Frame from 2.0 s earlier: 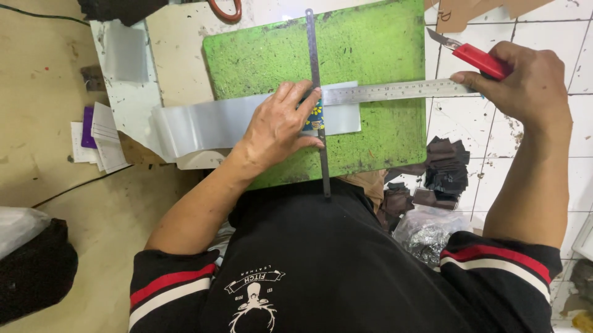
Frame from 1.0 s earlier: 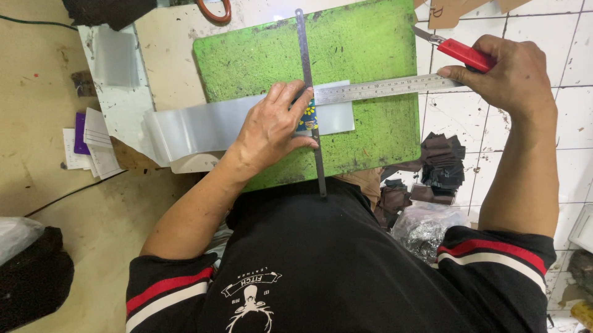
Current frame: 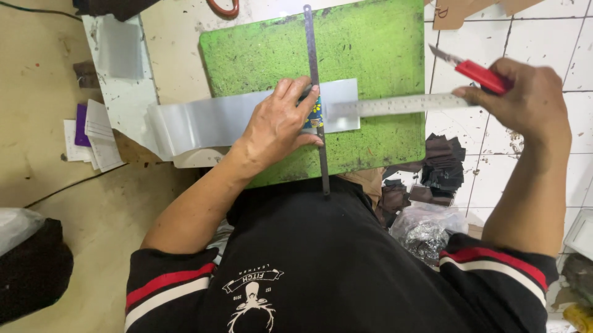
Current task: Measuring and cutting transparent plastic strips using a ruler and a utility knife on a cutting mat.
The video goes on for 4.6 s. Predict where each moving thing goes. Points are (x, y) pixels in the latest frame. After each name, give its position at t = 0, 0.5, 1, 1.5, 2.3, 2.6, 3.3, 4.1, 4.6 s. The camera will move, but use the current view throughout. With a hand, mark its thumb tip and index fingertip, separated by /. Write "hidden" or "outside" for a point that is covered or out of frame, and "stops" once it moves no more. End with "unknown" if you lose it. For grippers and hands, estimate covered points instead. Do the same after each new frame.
red utility knife: (477, 74) (467, 99) (467, 99) (467, 98) (405, 128) (372, 138) (328, 120) (329, 169) (331, 117)
wide steel ruler: (402, 105) (397, 124) (393, 124) (393, 124) (347, 64) (337, 74) (331, 65) stops
blue and yellow patterned card: (313, 109) (312, 113) (314, 115) (314, 114) (313, 118) (309, 126) (301, 115) (307, 114) (303, 119)
right hand: (460, 96)/(488, 94) (448, 118)/(485, 118) (448, 118)/(485, 116) (449, 118)/(486, 115) (380, 144)/(384, 132) (354, 157)/(360, 145) (318, 143)/(332, 109) (324, 199)/(336, 170) (328, 145)/(337, 110)

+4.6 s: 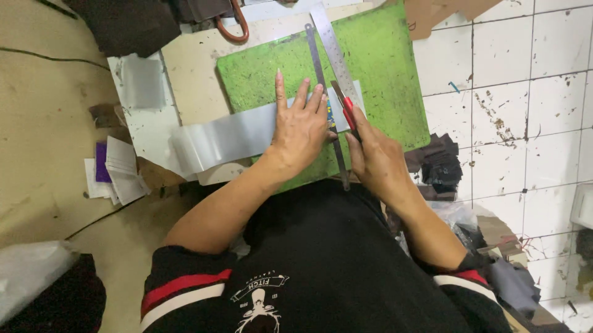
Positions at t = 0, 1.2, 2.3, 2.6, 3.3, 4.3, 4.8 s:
red utility knife: (348, 112) (345, 111) (417, 142) (417, 145) (435, 135) (370, 163) (362, 166)
wide steel ruler: (338, 69) (338, 69) (364, 86) (382, 82) (385, 88) stops
blue and yellow patterned card: (329, 113) (331, 117) (303, 126) (303, 126) (303, 126) (303, 126) (313, 122)
long translucent plastic strip: (256, 131) (254, 131) (260, 129) (260, 129) (260, 129) (260, 129) (243, 134)
small translucent plastic piece: hidden hidden (354, 112) (354, 110) (141, 73) (144, 82) (144, 82)
left hand: (335, 135)/(325, 94) (335, 136)/(326, 99) (348, 113)/(343, 81) (350, 114)/(347, 89) (141, 68)/(131, 71) (244, 108)/(229, 83) (304, 140)/(298, 107)
right hand: (349, 138)/(354, 105) (344, 133)/(347, 103) (395, 162)/(422, 137) (395, 161)/(423, 139) (412, 149)/(429, 141) (353, 176)/(368, 177) (343, 182)/(349, 170)

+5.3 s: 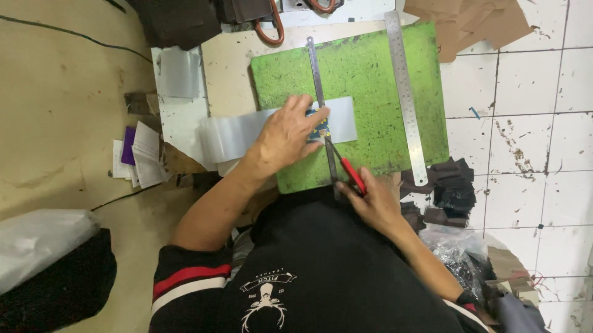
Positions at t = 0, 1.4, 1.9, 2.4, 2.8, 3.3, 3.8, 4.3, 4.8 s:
red utility knife: (350, 171) (451, 104) (447, 103) (445, 102) (442, 101) (442, 101) (449, 72) (440, 67) (439, 66)
wide steel ruler: (406, 98) (387, 133) (382, 132) (380, 132) (379, 131) (378, 132) (389, 105) (379, 100) (379, 100)
left hand: (316, 144)/(325, 111) (330, 155)/(321, 100) (330, 162)/(320, 101) (327, 164)/(322, 104) (328, 164)/(320, 105) (327, 164)/(319, 104) (328, 164)/(313, 102) stops
right hand: (340, 191)/(354, 186) (437, 120)/(471, 126) (435, 116)/(461, 121) (432, 117)/(458, 121) (430, 117)/(453, 120) (430, 118)/(453, 120) (434, 90)/(468, 97) (426, 82)/(460, 86) (427, 82)/(457, 88)

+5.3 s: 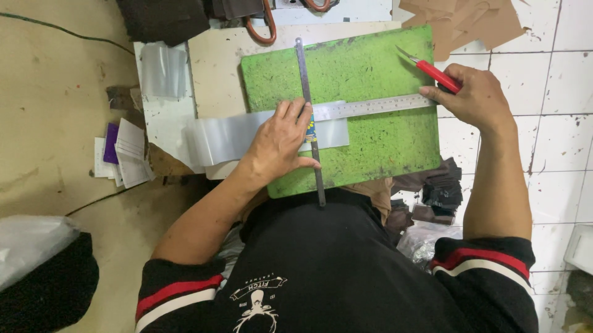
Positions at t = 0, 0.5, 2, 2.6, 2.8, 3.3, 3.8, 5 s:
red utility knife: (435, 74) (436, 75) (434, 109) (435, 110) (465, 102) (373, 151) (337, 149) (327, 182)
wide steel ruler: (373, 106) (374, 107) (373, 140) (373, 141) (387, 112) (334, 110) (325, 119) (325, 119)
blue and yellow patterned card: (309, 128) (310, 128) (311, 129) (309, 130) (308, 132) (305, 141) (304, 139) (305, 135)
left hand: (321, 170)/(308, 105) (322, 170)/(307, 106) (319, 170)/(306, 104) (319, 170)/(307, 103) (318, 169)/(307, 105) (313, 150)/(307, 111) (315, 148)/(308, 114) (318, 152)/(310, 109)
right hand: (422, 90)/(452, 97) (422, 90)/(450, 97) (423, 124)/(440, 125) (423, 126)/(440, 126) (443, 116)/(458, 128) (351, 171)/(360, 157) (330, 173)/(343, 139) (329, 208)/(328, 179)

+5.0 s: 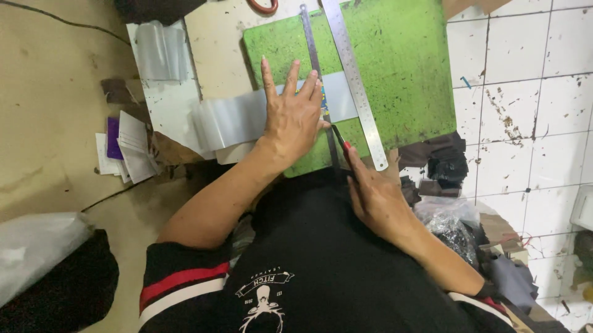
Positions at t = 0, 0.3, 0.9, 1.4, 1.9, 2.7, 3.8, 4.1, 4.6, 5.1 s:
red utility knife: (347, 153) (347, 113) (339, 127) (361, 151) (336, 110) (402, 133) (441, 115) (402, 120) (375, 122) (375, 122)
wide steel ruler: (355, 81) (355, 81) (355, 81) (355, 81) (355, 81) (364, 74) (400, 73) stops
blue and yellow patterned card: (323, 104) (321, 103) (322, 104) (322, 103) (321, 108) (297, 109) stops
small translucent plastic piece: hidden hidden hidden hidden hidden (347, 98) (256, 65) (161, 52) (149, 50) (140, 43)
left hand: (332, 126)/(320, 81) (329, 125)/(319, 88) (329, 125)/(320, 86) (328, 126)/(319, 88) (326, 126)/(318, 88) (343, 101)/(334, 73) (259, 68)/(238, 60) (161, 47)/(144, 54) (148, 49)/(132, 50) (142, 39)/(123, 27)
right hand: (351, 180)/(351, 148) (347, 142)/(349, 106) (339, 152)/(337, 112) (359, 179)/(361, 138) (335, 131)/(333, 96) (382, 147)/(400, 142) (419, 130)/(443, 129) (384, 137)/(402, 138) (360, 138)/(379, 138) (360, 138)/(378, 137)

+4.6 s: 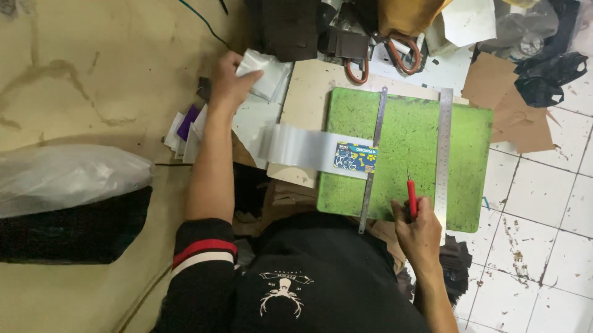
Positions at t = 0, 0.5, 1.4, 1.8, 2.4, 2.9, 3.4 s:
small translucent plastic piece: (262, 73) (267, 68) (270, 77) stops
left hand: (261, 72)/(250, 68) (270, 65)/(263, 54) (274, 75)/(242, 49) (254, 56)/(252, 60) (250, 62)/(255, 64) (271, 74)/(256, 63) (273, 75)/(267, 69)

